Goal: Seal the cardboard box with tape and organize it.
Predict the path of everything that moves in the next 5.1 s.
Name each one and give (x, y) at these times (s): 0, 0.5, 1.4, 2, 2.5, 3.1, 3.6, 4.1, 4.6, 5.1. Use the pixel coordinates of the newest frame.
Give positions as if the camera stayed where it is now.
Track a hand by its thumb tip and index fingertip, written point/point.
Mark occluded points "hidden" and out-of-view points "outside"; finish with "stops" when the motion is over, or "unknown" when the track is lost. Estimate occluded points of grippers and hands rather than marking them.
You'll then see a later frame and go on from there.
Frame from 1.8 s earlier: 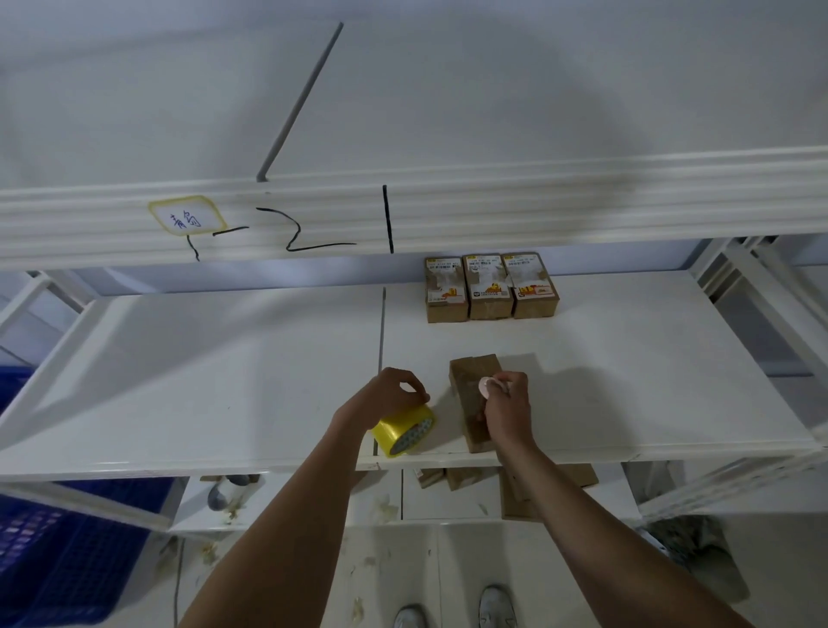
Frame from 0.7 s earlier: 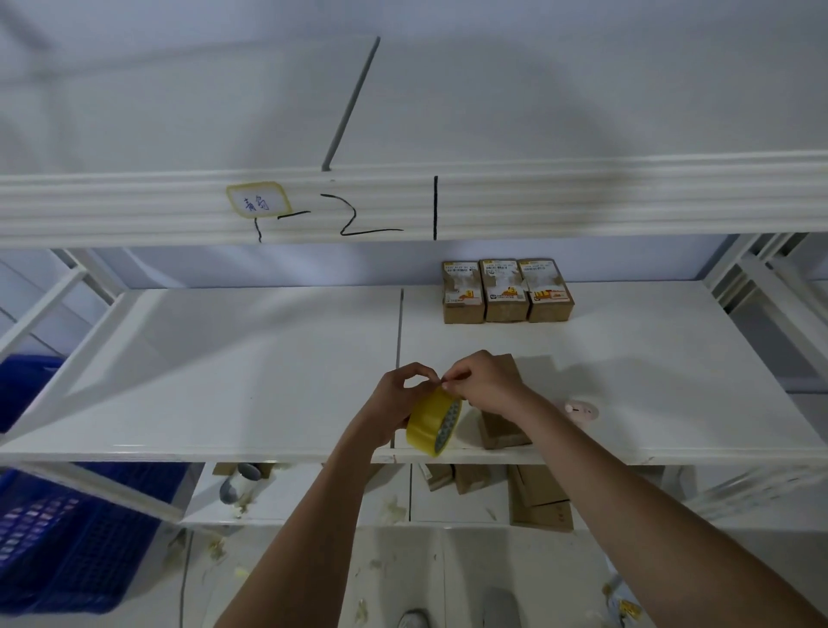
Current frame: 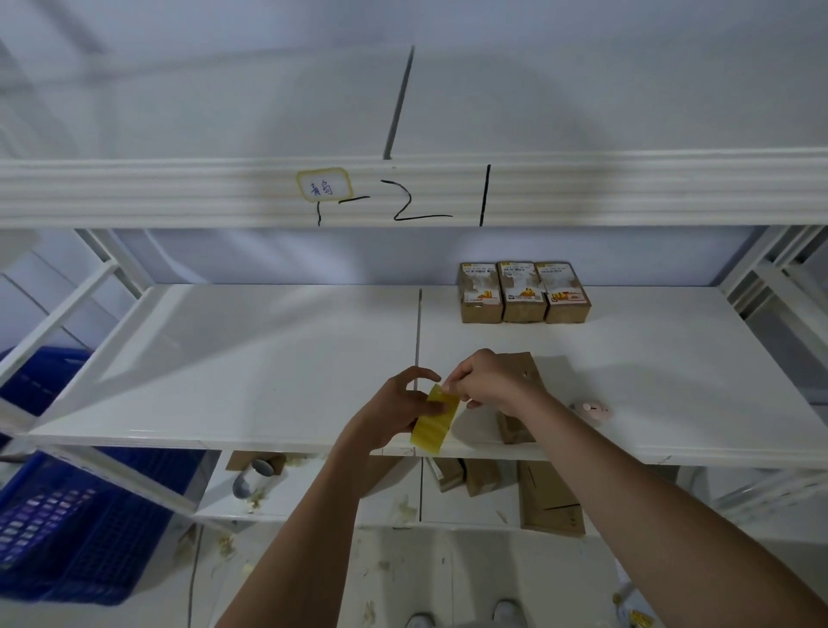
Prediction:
yellow tape roll: (435, 420) (426, 432) (426, 460) (435, 474) (425, 489) stops
left hand: (446, 407)/(441, 383) (443, 414)/(437, 392) (439, 430)/(437, 420) (439, 462)/(434, 439) (432, 451)/(414, 455) (424, 447)/(417, 467) (422, 449)/(415, 467) (479, 398)/(475, 396) (497, 401)/(495, 398) (498, 402)/(492, 407)
right hand: (445, 386)/(445, 388) (440, 394)/(437, 395) (434, 412)/(436, 404) (434, 435)/(440, 433) (436, 423)/(433, 428) (442, 426)/(430, 431) (438, 409)/(426, 394) (514, 376)/(536, 356) (513, 390)/(534, 373) (512, 391)/(532, 380)

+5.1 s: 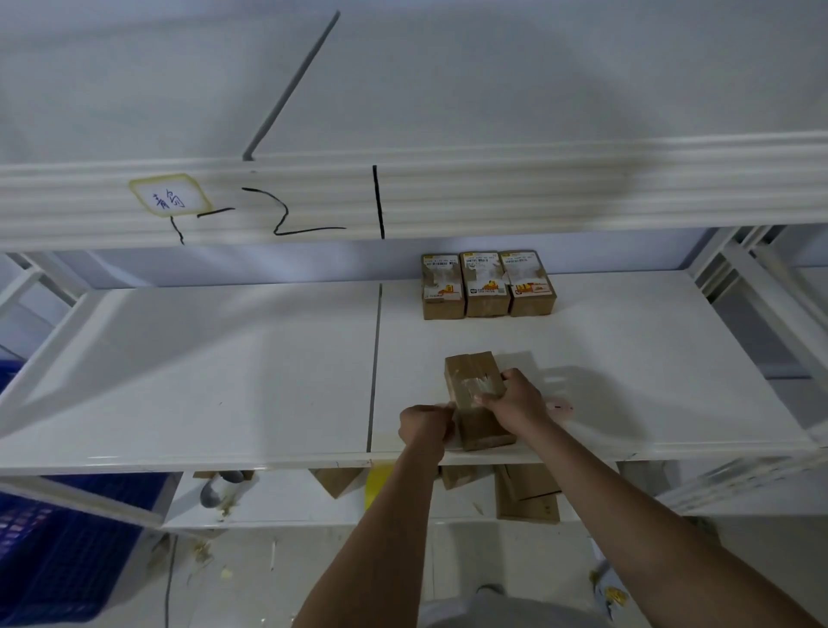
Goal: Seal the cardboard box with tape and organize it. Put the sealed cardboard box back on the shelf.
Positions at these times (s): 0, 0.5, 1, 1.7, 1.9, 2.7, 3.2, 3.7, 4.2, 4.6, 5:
cardboard box with black marker writing on its label: (477, 400) (476, 396) (474, 394) (457, 381) (498, 385) (701, 392) (572, 441) (188, 533) outside outside outside
left hand: (458, 406)/(452, 413) (447, 402)/(451, 413) (468, 380)/(460, 395) (456, 371)/(434, 355) (488, 367)/(483, 344) (640, 369)/(619, 345) (521, 416)/(501, 392) (205, 488)/(186, 462) (33, 460)/(28, 442) (3, 371)/outside (12, 351)/(11, 338)
right hand: (473, 394)/(495, 380) (484, 392)/(497, 379) (469, 384)/(499, 381) (484, 365)/(492, 356) (505, 359)/(504, 361) (660, 365)/(647, 352) (546, 411)/(537, 375) (228, 474)/(238, 436) (54, 465)/(67, 418) (39, 362)/(61, 337) (41, 345)/(81, 325)

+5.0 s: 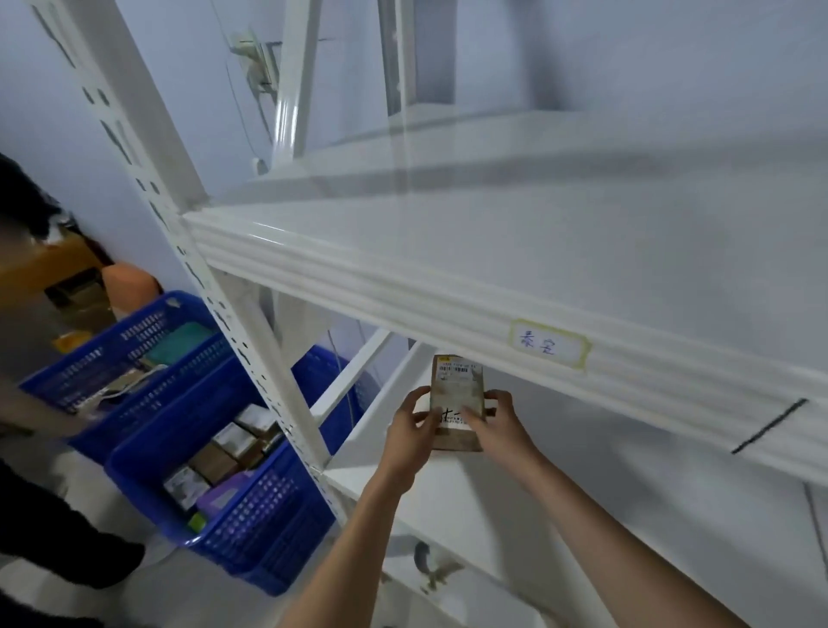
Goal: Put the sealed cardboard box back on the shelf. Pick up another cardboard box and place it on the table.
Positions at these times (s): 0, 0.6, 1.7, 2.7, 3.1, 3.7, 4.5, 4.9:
cardboard box with black marker writing on its label: (457, 403) (415, 376) (407, 329) hidden hidden (564, 397) stops
left hand: (439, 405)/(434, 387) (413, 396)/(421, 386) (409, 378)/(417, 340) outside outside outside outside outside
right hand: (460, 407)/(482, 391) (439, 412)/(438, 396) (444, 379)/(452, 336) outside outside outside outside outside

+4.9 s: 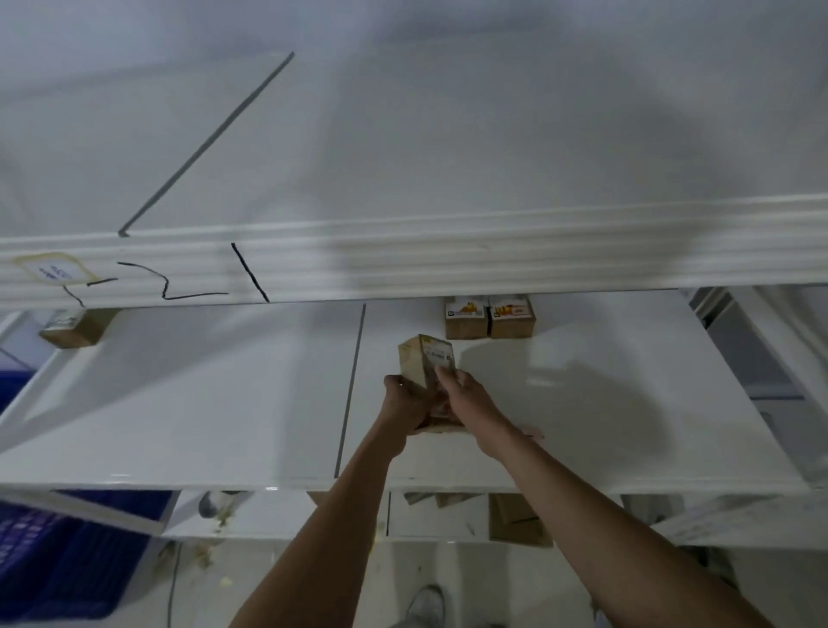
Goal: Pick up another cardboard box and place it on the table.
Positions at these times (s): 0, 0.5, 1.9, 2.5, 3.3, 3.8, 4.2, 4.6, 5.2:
yellow tape roll: (357, 523) (357, 523) (357, 523) (357, 523) (357, 523) (357, 523) (354, 523) (349, 528) (349, 538)
small pink box cutter: (533, 434) (533, 434) (533, 434) (533, 434) (533, 434) (517, 432) (518, 443) (528, 438) (393, 457)
cardboard box with white and orange label: (431, 375) (440, 402) (428, 399) (423, 389) (442, 422) stops
left hand: (444, 389)/(415, 382) (423, 393)/(430, 400) (423, 387)/(426, 375) (445, 360)/(422, 360) (417, 423)/(415, 410) (338, 430)/(330, 429) (325, 484)/(310, 494) (351, 508)/(347, 501) (349, 507)/(348, 507)
right hand: (434, 362)/(430, 375) (459, 380)/(444, 405) (438, 377)/(444, 383) (456, 368)/(443, 374) (456, 424)/(467, 431) (515, 428)/(521, 414) (513, 438)/(529, 440) (526, 445)/(530, 466) (382, 466)/(376, 462)

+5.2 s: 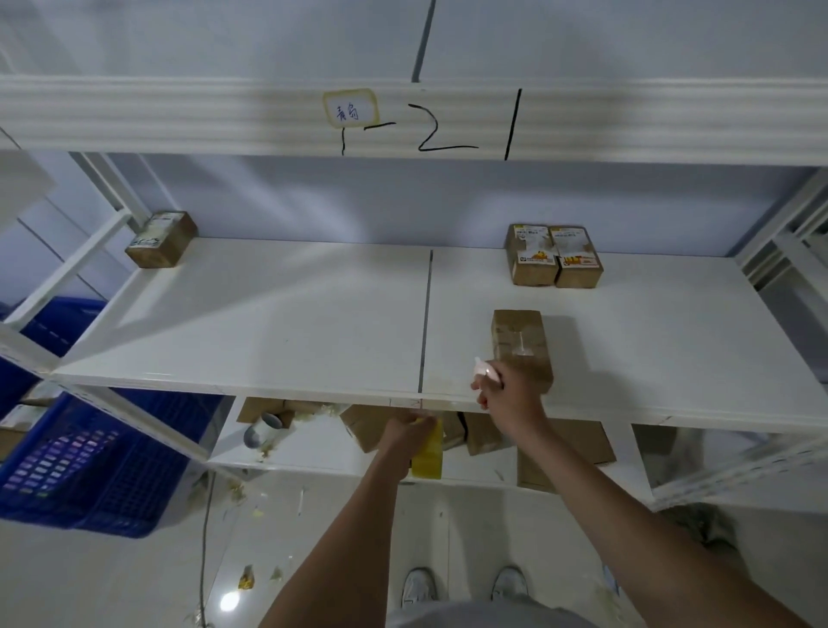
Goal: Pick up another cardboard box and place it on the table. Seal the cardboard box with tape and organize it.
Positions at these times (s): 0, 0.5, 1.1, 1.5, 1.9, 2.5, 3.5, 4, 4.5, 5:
yellow tape roll: (427, 448) (422, 456) (423, 490) (403, 509) (407, 509) (405, 510) (436, 477) (512, 418) (527, 391) (501, 381)
small pink box cutter: (486, 370) (466, 392) (471, 398) (455, 405) (436, 430) (421, 443) (565, 383) (611, 378) (621, 379) (621, 379)
left hand: (434, 416)/(430, 419) (441, 420)/(434, 422) (435, 453)/(434, 455) (437, 461)/(425, 471) (420, 461)/(425, 468) (421, 461)/(424, 466) (442, 431)/(448, 435) (499, 378)/(507, 384) (501, 357)/(510, 362) (476, 348)/(486, 354)
right hand: (480, 375)/(473, 372) (462, 395)/(456, 400) (464, 402)/(460, 407) (448, 410)/(445, 412) (429, 433)/(429, 424) (420, 443)/(422, 452) (556, 382)/(559, 382) (606, 380)/(615, 392) (545, 322)/(540, 323) (481, 345)/(478, 347)

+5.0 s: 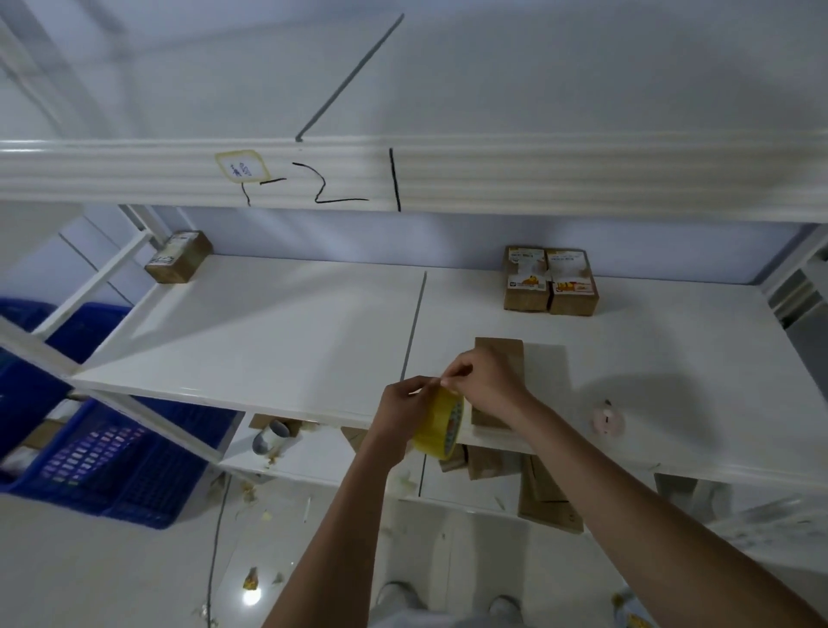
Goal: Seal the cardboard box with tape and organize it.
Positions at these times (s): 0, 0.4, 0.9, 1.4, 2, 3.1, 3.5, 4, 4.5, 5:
yellow tape roll: (439, 422) (342, 429) (321, 459) (327, 454) stops
left hand: (438, 380)/(448, 387) (346, 411)/(341, 399) (336, 426)/(320, 433) (336, 415)/(322, 427) (334, 424)/(320, 431) (392, 462)/(396, 433) (397, 451)/(401, 450) (397, 459)/(398, 460) (402, 422)/(401, 443) (411, 422)/(401, 420)
right hand: (442, 377)/(441, 379) (356, 389)/(353, 389) (345, 418)/(340, 420) (352, 406)/(344, 411) (374, 384)/(382, 367) (409, 453)/(410, 439) (406, 443)/(410, 445) (409, 454)/(410, 453) (406, 462)/(400, 455) (400, 435)/(396, 431)

